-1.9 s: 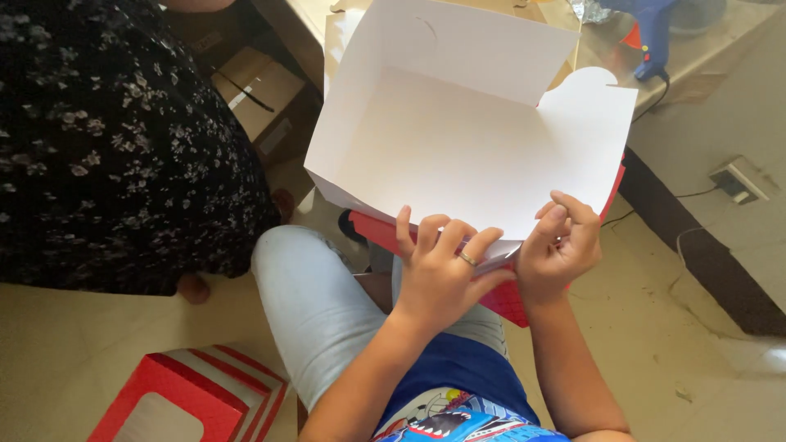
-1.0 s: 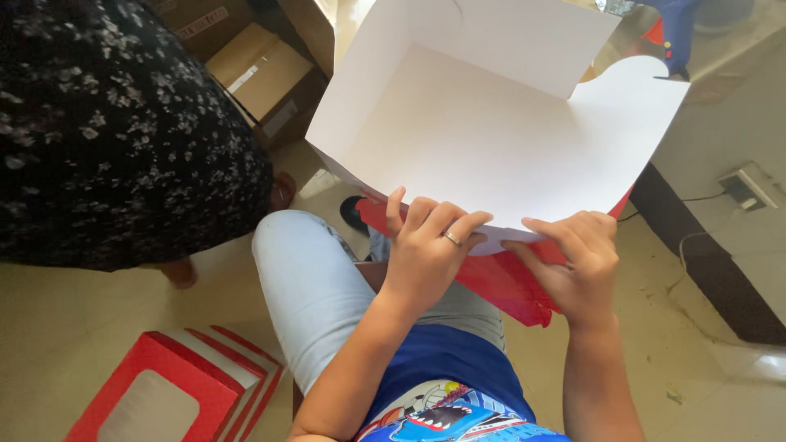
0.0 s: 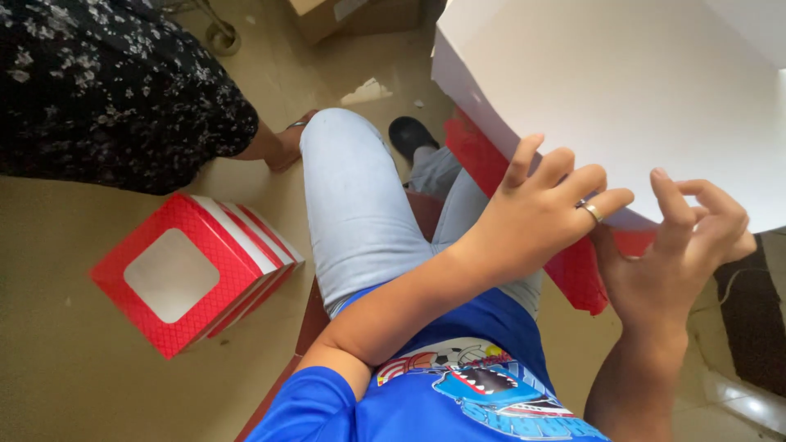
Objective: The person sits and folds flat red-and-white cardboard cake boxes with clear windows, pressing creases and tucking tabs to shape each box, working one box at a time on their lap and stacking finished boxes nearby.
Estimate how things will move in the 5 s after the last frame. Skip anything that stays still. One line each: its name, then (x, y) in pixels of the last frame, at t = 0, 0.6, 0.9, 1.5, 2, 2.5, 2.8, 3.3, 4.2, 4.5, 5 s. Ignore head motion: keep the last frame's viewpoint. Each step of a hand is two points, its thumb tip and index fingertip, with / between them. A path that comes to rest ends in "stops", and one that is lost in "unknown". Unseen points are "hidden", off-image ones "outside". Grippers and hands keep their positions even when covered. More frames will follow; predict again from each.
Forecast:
white cardboard cake box base: (620, 80) (655, 82) (650, 85) (609, 103) (583, 86) (584, 74) (582, 65) (575, 57) (573, 56) (562, 62) (563, 54)
left hand: (583, 202)/(627, 189) (579, 199)/(622, 185) (585, 213)/(624, 191) (565, 194)/(582, 189) (563, 197)/(569, 195) (560, 195)/(570, 196) (561, 198)/(572, 196) (563, 201)/(574, 196) (566, 199)/(577, 198) (567, 197)/(578, 196) (570, 194)/(580, 193)
right hand: (599, 219)/(653, 187) (596, 221)/(671, 191) (610, 242)/outside (608, 279)/(657, 253) (638, 260)/(628, 240) (645, 219)/(661, 208) (635, 204)/(667, 197) (620, 198)/(724, 168) (632, 170)/(624, 211) (597, 153)/(591, 194) (602, 132)/(591, 180)

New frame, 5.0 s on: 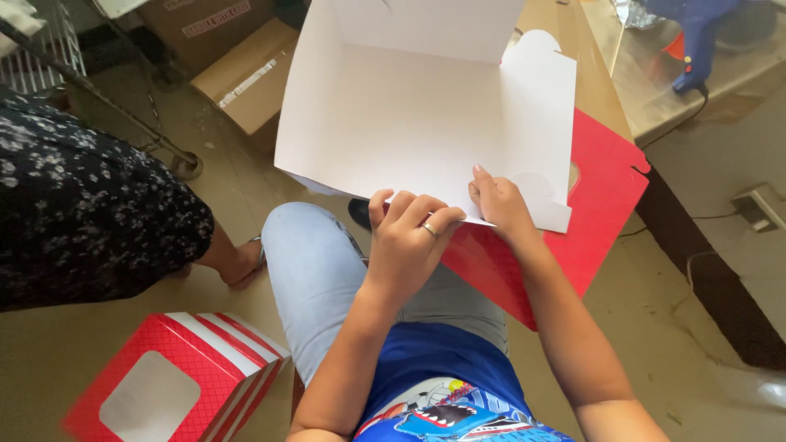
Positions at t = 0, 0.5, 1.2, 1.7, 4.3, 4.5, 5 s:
white cardboard cake box base: (421, 120) (420, 119) (443, 130) (444, 127) (442, 173) (447, 162) (455, 161)
left hand: (453, 221)/(458, 218) (460, 220)/(466, 218) (468, 233)/(474, 231) (473, 233)/(476, 229) outside outside (470, 403)/(490, 362)
right hand: (481, 165)/(489, 203) (518, 145)/(504, 183) (524, 170)/(506, 212) (524, 171)/(507, 210) (485, 235)/(451, 251) (484, 210)/(457, 227) (488, 196)/(474, 217)

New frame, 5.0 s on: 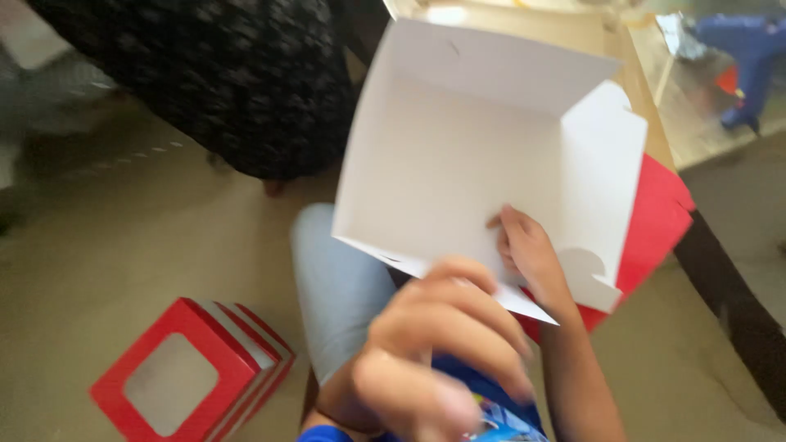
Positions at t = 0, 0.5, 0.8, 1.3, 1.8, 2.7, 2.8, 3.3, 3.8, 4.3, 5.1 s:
white cardboard cake box base: (476, 172) (501, 193) (472, 170) (473, 167) (465, 161) (472, 168) (472, 168) (471, 165) stops
left hand: (496, 439)/(519, 397) (377, 285)/(312, 276) (385, 283)/(246, 263) (507, 385)/(541, 377) (536, 360)/(585, 313) (503, 291)/(523, 231) (504, 295)/(524, 231) (507, 289)/(530, 233) (500, 279)/(527, 238) stops
right hand: (508, 210)/(492, 230) (510, 215)/(501, 237) (493, 198)/(485, 218) (500, 194)/(494, 215) (496, 194)/(491, 214) (502, 195)/(493, 215) stops

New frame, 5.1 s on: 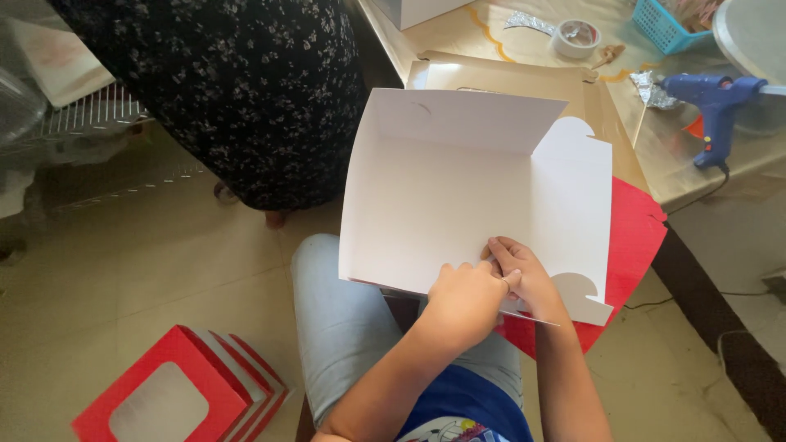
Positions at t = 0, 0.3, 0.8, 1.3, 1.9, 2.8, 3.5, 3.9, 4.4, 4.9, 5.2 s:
white cardboard cake box base: (461, 209) (460, 213) (459, 210) (460, 208) (458, 201) (467, 198) (498, 205) (497, 217) (480, 216) (474, 216) (478, 210)
left hand: (488, 315)/(512, 283) (486, 300)/(512, 283) (483, 297)/(515, 280) (483, 296)/(518, 276) (460, 275)/(463, 283) (432, 240)/(437, 237) (428, 241)/(445, 201) (461, 262)/(455, 215) (390, 222)/(370, 183) (530, 334)/(533, 278) (519, 319)/(520, 268)
right hand: (493, 241)/(487, 262) (494, 242)/(486, 261) (493, 241)/(486, 260) (493, 241)/(486, 258) (633, 313)/(621, 308) (521, 350)/(508, 339) (482, 385)/(474, 382) (602, 312)/(607, 302) (617, 308)/(629, 301) (583, 326)/(624, 319) (568, 351)/(611, 341)

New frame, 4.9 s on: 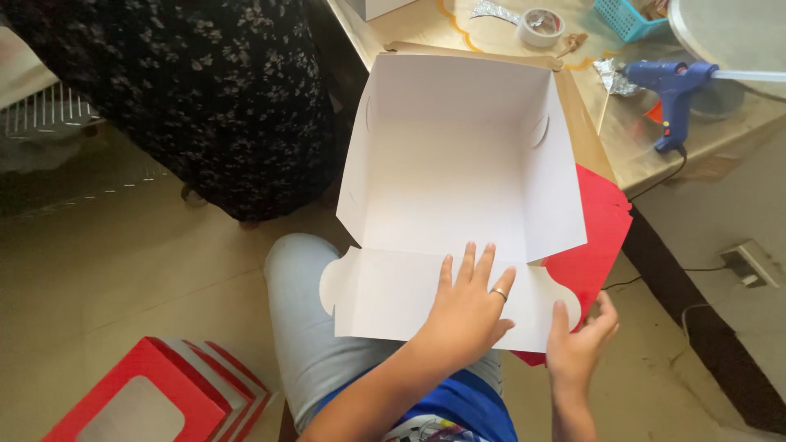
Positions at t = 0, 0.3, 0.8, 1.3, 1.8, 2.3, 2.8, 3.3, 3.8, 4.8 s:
white cardboard cake box base: (451, 200) (455, 195) (457, 182) (458, 177) stops
left hand: (509, 317)/(511, 261) (499, 301)/(498, 251) (506, 268)/(509, 229) (505, 258)/(510, 225) (505, 259)/(511, 225) (509, 263)/(511, 224) (508, 264)/(511, 225) (507, 264)/(511, 225) (506, 263)/(510, 224) (483, 261)/(509, 225)
right hand: (561, 304)/(600, 296) (548, 330)/(588, 317) (537, 308)/(582, 285) (583, 303)/(618, 283) (648, 293)/(620, 261) (586, 280)/(572, 245) (547, 272)/(585, 238) (520, 278)/(550, 236) (497, 290)/(541, 242) (467, 308)/(513, 250)

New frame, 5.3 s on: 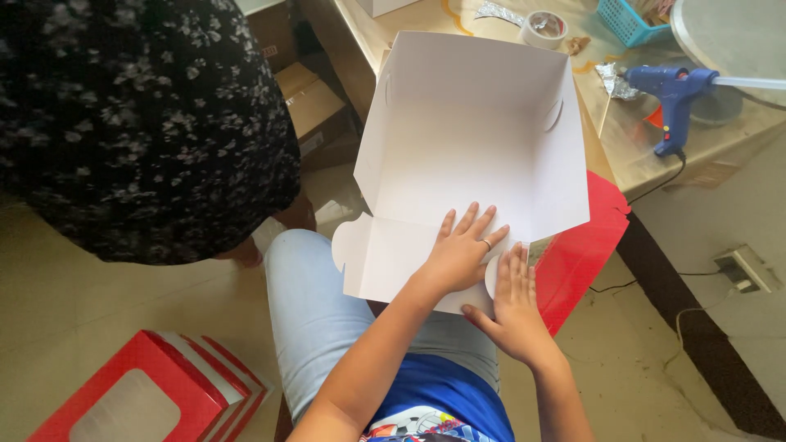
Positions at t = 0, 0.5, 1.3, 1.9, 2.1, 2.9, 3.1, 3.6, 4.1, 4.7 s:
left hand: (480, 262)/(507, 227) (498, 259)/(504, 221) (491, 261)/(502, 225) (491, 263)/(500, 225) (492, 258)/(501, 224) (494, 253)/(501, 219) (494, 255)/(502, 222) (492, 250)/(502, 217) (491, 246)/(499, 211) (487, 242)/(494, 207)
right hand: (464, 308)/(509, 252) (470, 303)/(503, 253) (467, 301)/(506, 250) (489, 300)/(519, 255) (539, 289)/(550, 276) (536, 285)/(529, 296) (551, 271)/(545, 281) (534, 267)/(531, 276) (520, 268)/(515, 273) (518, 245)/(509, 250)

